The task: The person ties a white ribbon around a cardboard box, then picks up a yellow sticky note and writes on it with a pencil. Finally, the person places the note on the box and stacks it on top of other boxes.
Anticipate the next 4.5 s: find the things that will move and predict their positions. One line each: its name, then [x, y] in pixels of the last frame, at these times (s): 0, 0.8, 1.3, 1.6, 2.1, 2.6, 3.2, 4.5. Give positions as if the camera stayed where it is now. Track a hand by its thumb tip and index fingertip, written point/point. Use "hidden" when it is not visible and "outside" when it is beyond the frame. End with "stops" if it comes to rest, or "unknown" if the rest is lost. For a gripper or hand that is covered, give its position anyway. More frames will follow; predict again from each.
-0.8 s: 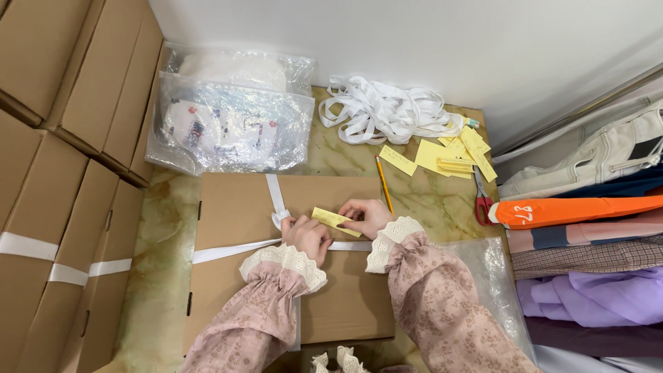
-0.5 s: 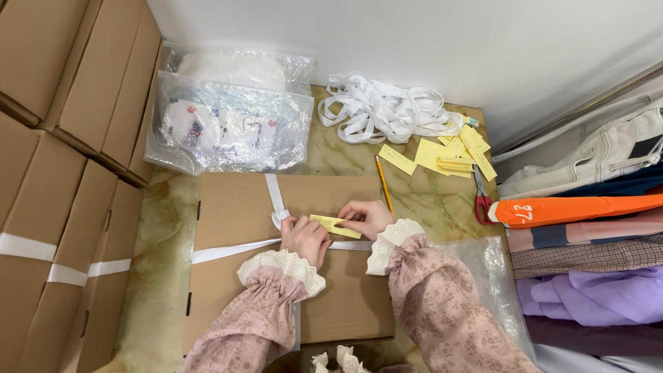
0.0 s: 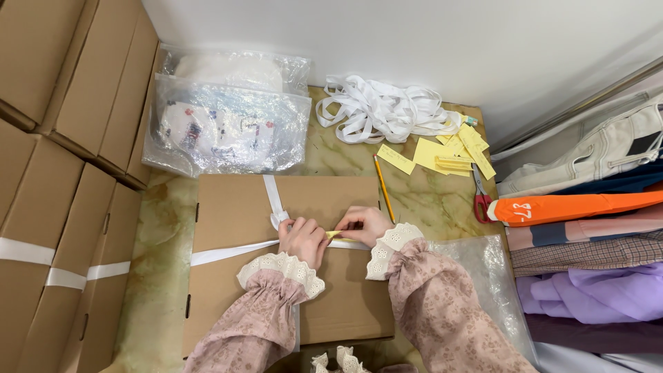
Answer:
yellow sticky note: [335, 235] [335, 246] [335, 246] [336, 251] [344, 305] [411, 315] hidden outside
cardboard box tied with white ribbon: [290, 258] [290, 258] [293, 262] [293, 266] [300, 310] [354, 308] outside outside
left hand: [327, 243]/[320, 243] [269, 235]/[249, 219] [208, 306]/[186, 297] [198, 319]/[193, 296] outside/[189, 349] outside unknown
right hand: [339, 235]/[337, 231] [374, 226]/[389, 203] [368, 287]/[372, 277] [369, 297]/[370, 284] [383, 359]/[379, 342] [484, 328]/[463, 316] unknown

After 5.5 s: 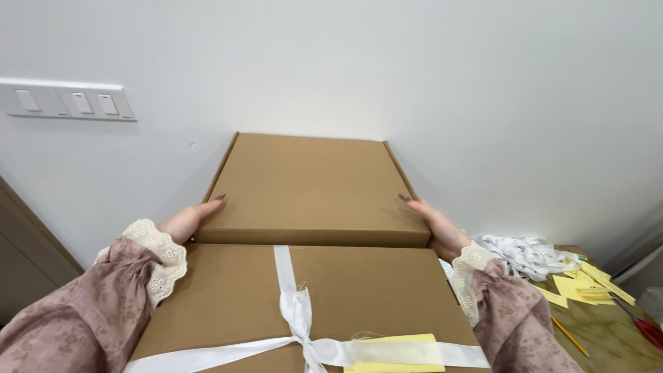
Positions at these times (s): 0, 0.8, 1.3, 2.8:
plain cardboard box: [313, 186] [412, 141] [465, 214] outside
left hand: [241, 199]/[231, 205] [190, 163]/[232, 155] unknown
right hand: [399, 198]/[405, 191] outside unknown

